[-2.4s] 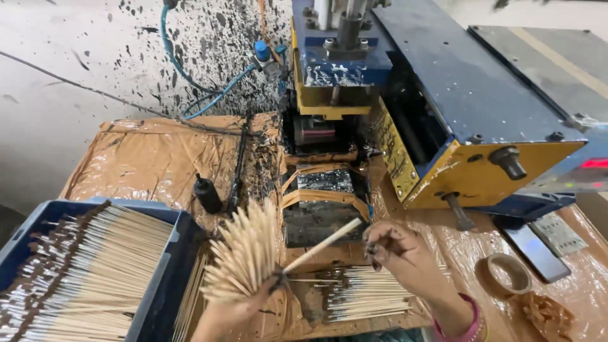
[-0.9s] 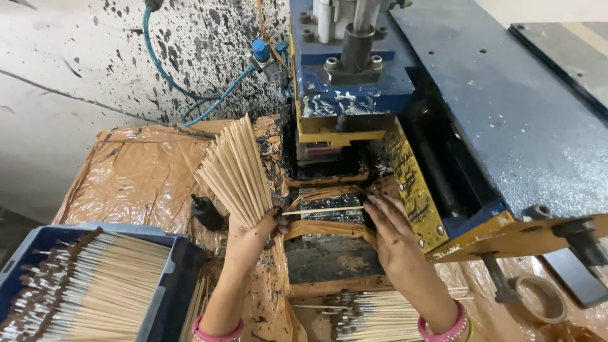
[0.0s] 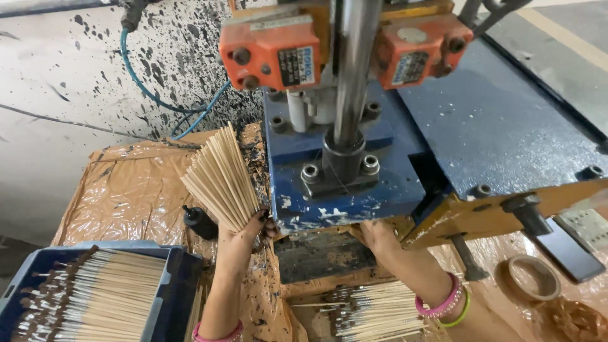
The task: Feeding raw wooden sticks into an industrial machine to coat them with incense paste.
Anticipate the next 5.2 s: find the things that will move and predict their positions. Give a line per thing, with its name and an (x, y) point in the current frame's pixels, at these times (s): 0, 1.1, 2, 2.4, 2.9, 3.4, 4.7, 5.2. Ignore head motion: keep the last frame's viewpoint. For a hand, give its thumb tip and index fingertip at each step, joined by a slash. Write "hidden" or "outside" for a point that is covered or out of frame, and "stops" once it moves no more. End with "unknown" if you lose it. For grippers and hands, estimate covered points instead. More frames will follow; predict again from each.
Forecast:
fanned bundle of wooden sticks: (224, 182) (209, 191) (173, 284) (235, 237) (223, 187) (149, 289) (212, 194) (282, 322)
single wooden stick: hidden hidden hidden (307, 262) (280, 219) hidden hidden hidden
left hand: (260, 215)/(264, 209) (244, 228)/(245, 218) (221, 287)/(219, 276) (249, 274)/(257, 257) (256, 219)/(260, 210) (222, 286)/(218, 275) (247, 223)/(246, 210) (265, 293)/(274, 293)
right hand: (365, 223)/(362, 208) (343, 223)/(328, 213) (435, 258)/(441, 245) (355, 250)/(345, 241) (361, 235)/(355, 227) (431, 255)/(433, 243) (378, 221)/(375, 215) (385, 281)/(380, 257)

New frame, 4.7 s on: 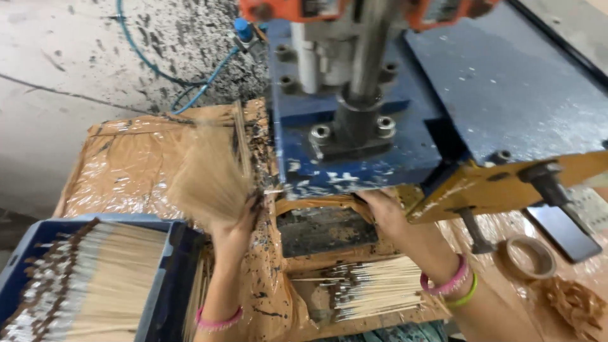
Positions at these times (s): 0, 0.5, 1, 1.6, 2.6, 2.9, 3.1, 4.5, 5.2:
fanned bundle of wooden sticks: (215, 179) (286, 308) (220, 167) (191, 187) (229, 165) (230, 164) (214, 183) (230, 160) (304, 260)
single wooden stick: hidden (356, 269) (305, 199) (329, 208) hidden hidden hidden hidden hidden
single wooden stick: hidden hidden hidden hidden (313, 195) (287, 193) (322, 201) hidden hidden
left hand: (251, 209)/(250, 196) (269, 279)/(278, 279) (258, 203)/(258, 193) (233, 222)/(230, 210) (266, 196)/(269, 188) (268, 195)/(271, 189) (250, 217)/(249, 208) (264, 194)/(265, 187) (271, 266)/(290, 263)
right hand: (388, 210)/(385, 204) (394, 272)/(389, 247) (363, 204)/(344, 189) (410, 226)/(408, 223) (365, 205)/(351, 186) (371, 197)/(371, 199) (398, 216)/(384, 204) (372, 202)/(366, 195) (380, 265)/(372, 243)

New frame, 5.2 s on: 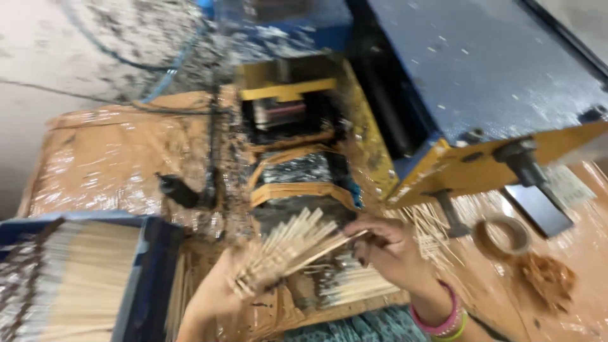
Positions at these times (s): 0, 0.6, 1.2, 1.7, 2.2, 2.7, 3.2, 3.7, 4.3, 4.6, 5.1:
fanned bundle of wooden sticks: (280, 249) (199, 148) (154, 244) (189, 204) (193, 146) (150, 234) (200, 198) (202, 151) (156, 243) (272, 242) (203, 144)
single wooden stick: (325, 251) (287, 178) hidden hidden hidden hidden hidden hidden hidden hidden hidden
single wooden stick: hidden hidden hidden (288, 221) (257, 177) hidden hidden hidden hidden hidden hidden
single wooden stick: hidden hidden hidden hidden hidden hidden (293, 220) (263, 181) hidden hidden hidden
single wooden stick: hidden hidden hidden hidden hidden hidden hidden hidden hidden (321, 248) (290, 171)
left hand: (245, 258)/(266, 254) (239, 186)/(240, 176) (211, 249)/(213, 239) (225, 236)/(225, 223) (237, 177)/(239, 169) (202, 240)/(202, 231) (230, 236)/(229, 212) (245, 185)/(247, 172) (210, 250)/(205, 237) (264, 270)/(267, 259) (240, 179)/(240, 167)
right hand: (357, 250)/(348, 228) (347, 193)/(330, 171) (434, 225)/(435, 211) (341, 219)/(333, 208) (351, 185)/(342, 170) (421, 212)/(422, 202) (347, 218)/(338, 209) (352, 186)/(340, 175) (441, 230)/(445, 206) (361, 243)/(349, 226) (342, 180)/(326, 163)

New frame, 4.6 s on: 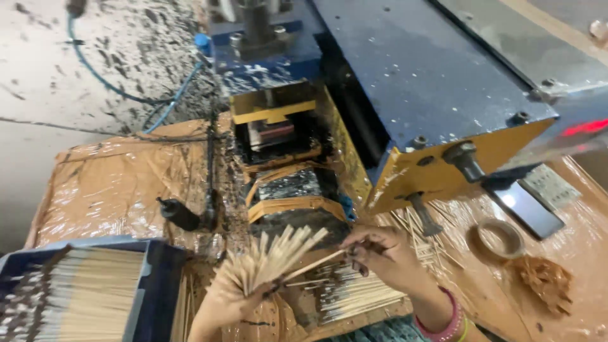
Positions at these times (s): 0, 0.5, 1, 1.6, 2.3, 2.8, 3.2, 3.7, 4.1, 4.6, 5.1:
fanned bundle of wooden sticks: (269, 261) (200, 169) (189, 186) (253, 249) (194, 174) (159, 262) (200, 225) (188, 173) (179, 202) (271, 267) (201, 173)
single wooden stick: (315, 264) (281, 190) (289, 198) hidden hidden hidden hidden hidden hidden hidden hidden
single wooden stick: hidden hidden hidden (317, 243) (255, 196) hidden hidden hidden hidden hidden hidden
single wooden stick: hidden hidden hidden hidden hidden hidden (290, 242) (252, 197) (293, 196) hidden hidden
single wooden stick: hidden hidden hidden hidden hidden hidden hidden hidden hidden (317, 259) (280, 192)
left hand: (262, 289)/(265, 278) (235, 200)/(235, 189) (224, 214)/(221, 204) (258, 272)/(256, 254) (232, 198)/(234, 193) (206, 272)/(204, 262) (239, 256)/(239, 241) (230, 198)/(231, 189) (216, 227)/(213, 213) (263, 283)/(265, 271) (234, 198)/(234, 190)
right hand: (352, 257)/(340, 242) (331, 197)/(315, 181) (367, 214)/(354, 199) (344, 243)/(334, 227) (337, 198)/(328, 192) (421, 233)/(420, 220) (338, 236)/(330, 226) (334, 202)/(325, 186) (356, 201)/(345, 191) (348, 250)/(338, 230) (330, 195)/(316, 181)

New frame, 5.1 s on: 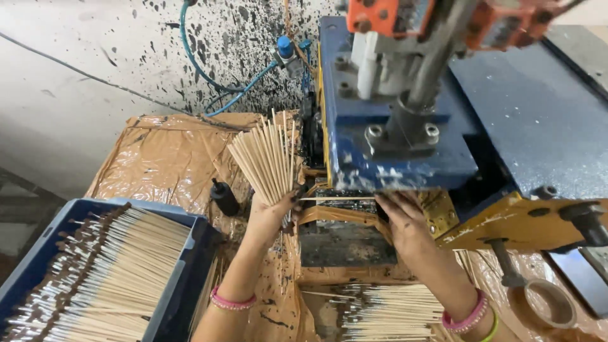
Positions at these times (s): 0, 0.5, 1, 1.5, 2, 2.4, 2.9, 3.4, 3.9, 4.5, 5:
fanned bundle of wooden sticks: (266, 163) (251, 174) (317, 274) (263, 159) (250, 208) (223, 279) (239, 160) (270, 157) (225, 247) (250, 158) (265, 160)
single wooden stick: hidden hidden (364, 276) (334, 195) (337, 208) hidden hidden hidden hidden hidden hidden
single wooden stick: hidden hidden hidden hidden hidden (269, 256) (318, 193) (340, 193) hidden hidden hidden
single wooden stick: hidden hidden hidden hidden hidden hidden hidden hidden (281, 241) (322, 194) (320, 191)
left hand: (291, 194)/(292, 186) (279, 205)/(278, 194) (297, 288)/(308, 276) (290, 191)/(291, 183) (272, 230)/(273, 230) (262, 290)/(258, 277) (273, 196)/(275, 189) (295, 195)/(298, 188) (258, 273)/(261, 264) (278, 190)/(279, 184) (291, 194)/(294, 183)
right hand: (387, 213)/(376, 196) (413, 216)/(413, 216) (407, 274)/(402, 254) (386, 208)/(373, 190) (413, 228)/(406, 212) (441, 281)/(445, 258) (378, 210)/(359, 191) (398, 210)/(387, 193) (460, 276)/(463, 257) (390, 211)/(361, 190) (388, 204)/(380, 196)

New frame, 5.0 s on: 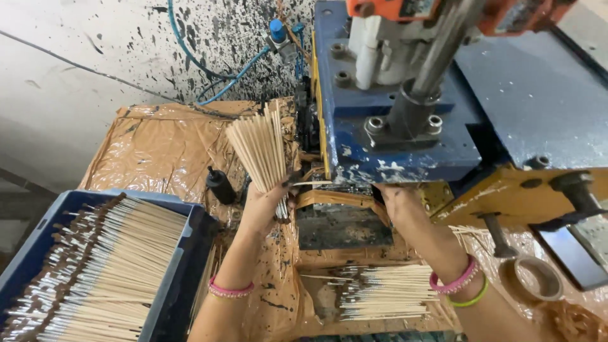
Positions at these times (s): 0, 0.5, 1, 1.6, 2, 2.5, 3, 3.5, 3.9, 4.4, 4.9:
fanned bundle of wooden sticks: (259, 152) (247, 249) (241, 149) (248, 163) (228, 236) (240, 160) (269, 154) (219, 245) (258, 211) (263, 156) (216, 247)
single wooden stick: hidden (313, 242) (318, 183) (329, 182) hidden hidden hidden hidden hidden hidden hidden
single wooden stick: hidden hidden hidden hidden hidden (314, 190) (313, 187) (358, 275) (352, 281) stops
single wooden stick: hidden hidden hidden hidden hidden hidden hidden hidden (330, 225) (306, 188) hidden
left hand: (287, 186)/(289, 175) (268, 268)/(271, 258) (272, 184)/(274, 175) (279, 194)/(279, 186) (261, 262)/(266, 254) (267, 192)/(271, 185) (290, 183)/(295, 179) (251, 261)/(251, 249) (277, 238)/(281, 223) (287, 183)/(289, 175) (248, 265)/(246, 259)
right hand: (383, 193)/(375, 186) (446, 256)/(451, 242) (372, 200)/(355, 182) (393, 199)/(385, 187) (460, 258)/(463, 245) (371, 201)/(358, 191) (386, 197)/(385, 191) (399, 283)/(390, 270) (371, 222)/(365, 211) (385, 207)/(379, 201) (480, 249)/(481, 236)

